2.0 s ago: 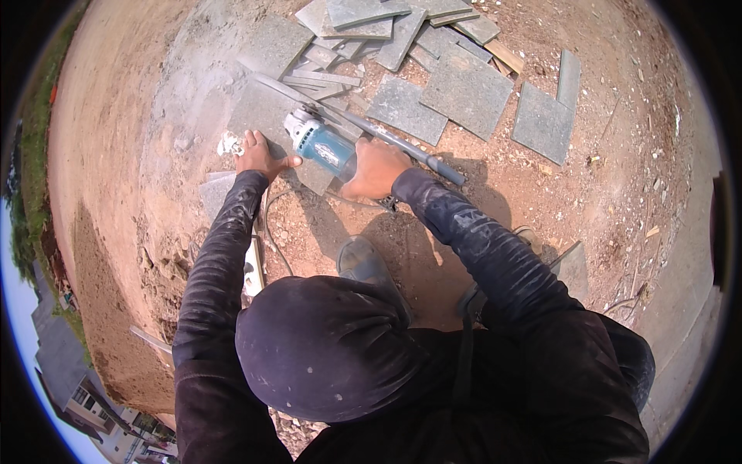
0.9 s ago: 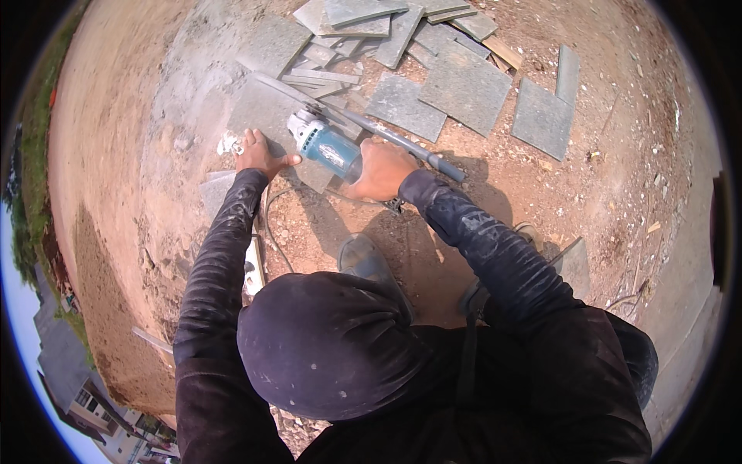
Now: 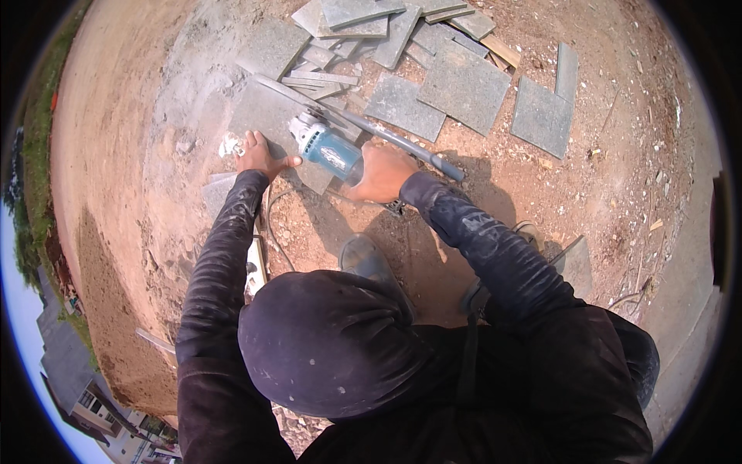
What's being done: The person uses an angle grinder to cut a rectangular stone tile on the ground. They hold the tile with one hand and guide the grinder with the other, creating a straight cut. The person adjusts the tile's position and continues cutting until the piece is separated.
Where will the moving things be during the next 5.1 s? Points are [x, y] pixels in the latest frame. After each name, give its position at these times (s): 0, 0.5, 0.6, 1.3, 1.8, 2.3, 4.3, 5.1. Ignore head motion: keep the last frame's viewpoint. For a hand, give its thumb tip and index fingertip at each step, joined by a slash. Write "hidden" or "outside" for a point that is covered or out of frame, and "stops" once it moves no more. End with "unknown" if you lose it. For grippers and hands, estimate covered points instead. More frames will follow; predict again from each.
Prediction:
teal angle grinder: [330, 151] [333, 154] [334, 153] [333, 153] [334, 154] [336, 157] [341, 161] [345, 165]
right hand: [360, 194]/[372, 162] [363, 198]/[376, 166] [363, 198]/[376, 166] [360, 197]/[376, 164] [359, 199]/[377, 166] [361, 201]/[379, 167] [369, 206]/[384, 175] [371, 209]/[387, 177]

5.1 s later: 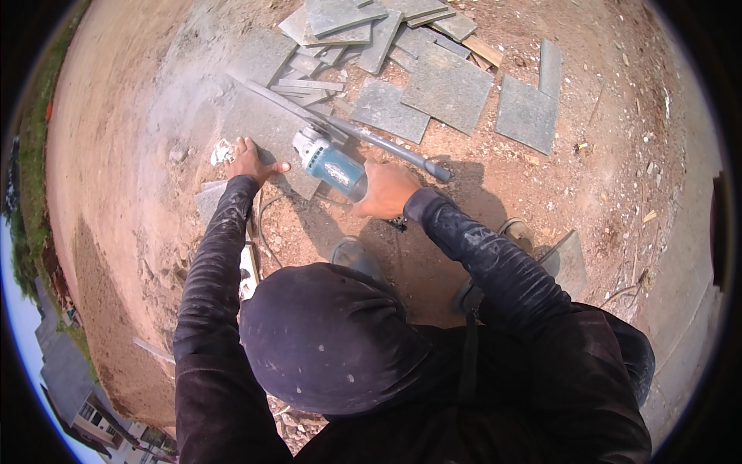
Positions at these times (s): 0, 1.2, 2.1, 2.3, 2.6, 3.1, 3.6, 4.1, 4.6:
teal angle grinder: [335, 167] [330, 167] [313, 156] [305, 152] [298, 146] [303, 152] [315, 159] [308, 153] [323, 163]
right hand: [361, 210]/[377, 178] [358, 209]/[370, 179] [337, 198]/[352, 170] [329, 195]/[344, 165] [319, 188]/[337, 159] [327, 193]/[343, 164] [339, 199]/[355, 170] [332, 195]/[346, 167] [346, 206]/[362, 176]

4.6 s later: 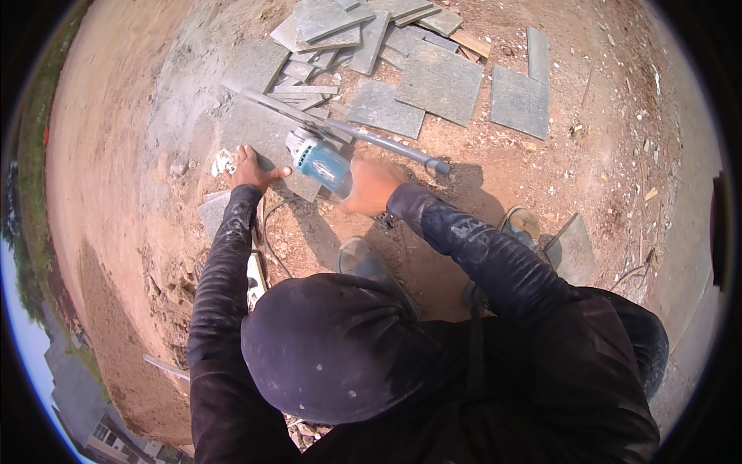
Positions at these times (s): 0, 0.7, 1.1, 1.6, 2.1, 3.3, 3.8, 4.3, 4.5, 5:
teal angle grinder: [323, 165] [336, 171] [325, 161] [293, 147] [286, 143] [273, 139] [265, 142] [258, 138] [257, 139] [264, 144]
long gray stone tile: [269, 144] [272, 145] [273, 142] [267, 148] [264, 152] [287, 174] [293, 186] [295, 181] [297, 183] [300, 186]
left hand: [292, 173]/[243, 146] [293, 173]/[244, 146] [296, 173]/[246, 145] [296, 177]/[246, 148] [298, 182]/[251, 151] [274, 164]/[241, 147] [294, 196]/[249, 161] stops
right hand: [349, 205]/[363, 175] [359, 213]/[375, 180] [349, 203]/[364, 170] [322, 185]/[334, 159] [310, 181]/[326, 150] [303, 174]/[314, 143] [285, 172]/[295, 146] [283, 170]/[292, 150] [283, 172]/[293, 149] [293, 173]/[300, 155]

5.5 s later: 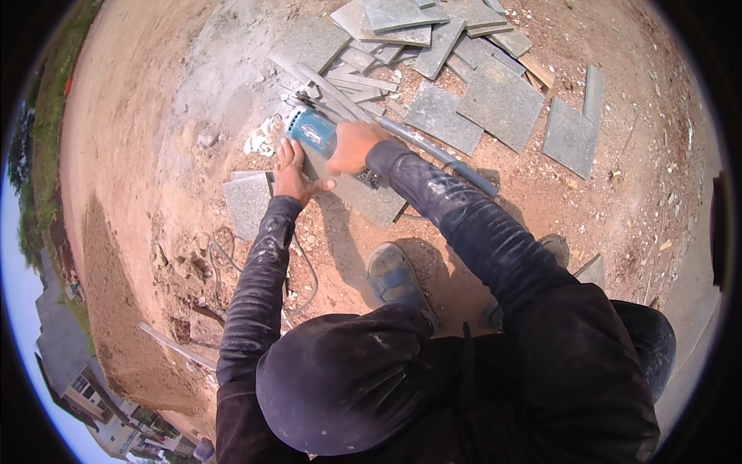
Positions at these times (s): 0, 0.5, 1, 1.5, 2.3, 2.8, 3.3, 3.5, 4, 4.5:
teal angle grinder: [313, 130] [314, 130] [324, 136] [317, 132] [329, 140] [334, 141] [309, 127] [302, 123] [296, 119] [313, 129]
right hand: [339, 168]/[348, 148] [341, 169]/[351, 150] [351, 181]/[365, 150] [343, 172]/[355, 149] [356, 184]/[369, 154] [359, 186]/[375, 155] [335, 167]/[347, 141] [327, 161]/[337, 139] [321, 155]/[331, 135] [337, 170]/[349, 142]

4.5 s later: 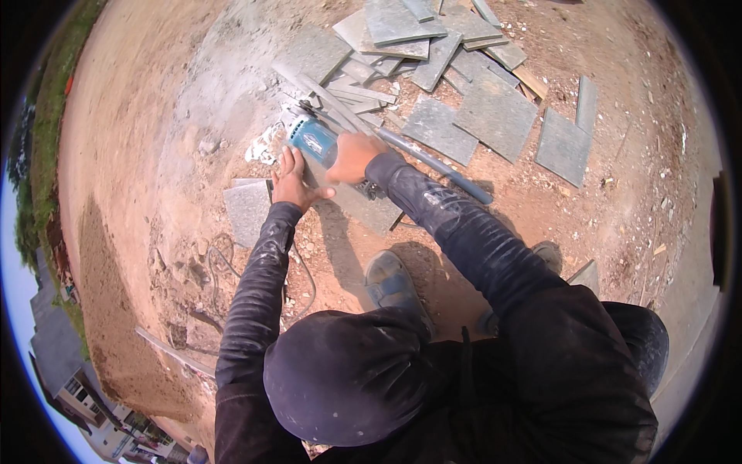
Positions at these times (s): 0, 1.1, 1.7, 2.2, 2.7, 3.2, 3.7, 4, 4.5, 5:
teal angle grinder: [314, 139] [357, 168] [427, 98] [418, 100] [361, 119] [325, 143] [304, 145] stops
long gray stone tile: [337, 186] [331, 175] [345, 154] [341, 139] [335, 140] [354, 118] [347, 124] [349, 124] [345, 124] [339, 122]
left hand: [333, 196]/[293, 148] [333, 195]/[292, 147] [343, 187]/[296, 171] [300, 184]/[288, 191] [316, 176]/[308, 197] [324, 180]/[284, 157] [319, 184]/[287, 159] [323, 183]/[287, 159] [326, 184]/[288, 162] [314, 177]/[284, 184]
right hand: [337, 180]/[348, 153] [381, 210]/[395, 177] [438, 157]/[448, 128] [432, 156]/[439, 132] [386, 171]/[402, 138] [346, 186]/[364, 152] [322, 186]/[341, 151] [323, 183]/[343, 146] [329, 183]/[344, 146] [323, 182]/[345, 150]

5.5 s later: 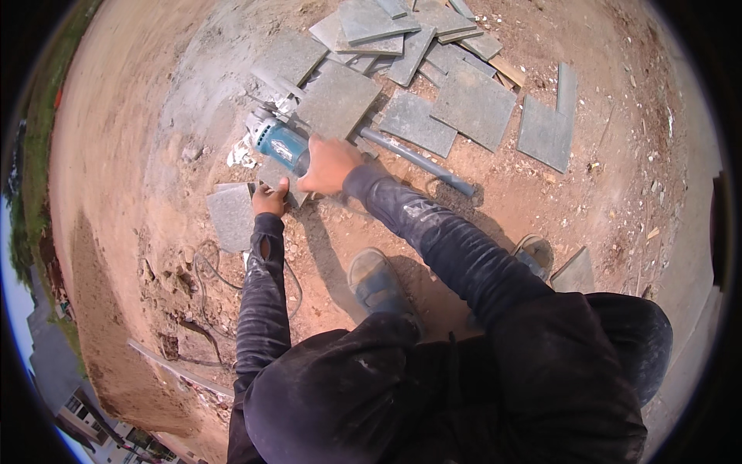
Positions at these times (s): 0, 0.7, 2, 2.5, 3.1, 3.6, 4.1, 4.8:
teal angle grinder: [283, 145] [281, 143] [290, 144] [289, 145] [295, 147] [301, 152] [308, 157] [319, 164]
left hand: [286, 177]/[274, 185] [288, 177]/[261, 168] stops
right hand: [305, 182]/[321, 152] [297, 181]/[316, 146] [309, 178]/[325, 148] [311, 181]/[328, 150] [319, 186]/[335, 153] [325, 191]/[341, 159] [331, 196]/[348, 163] [343, 205]/[359, 168]

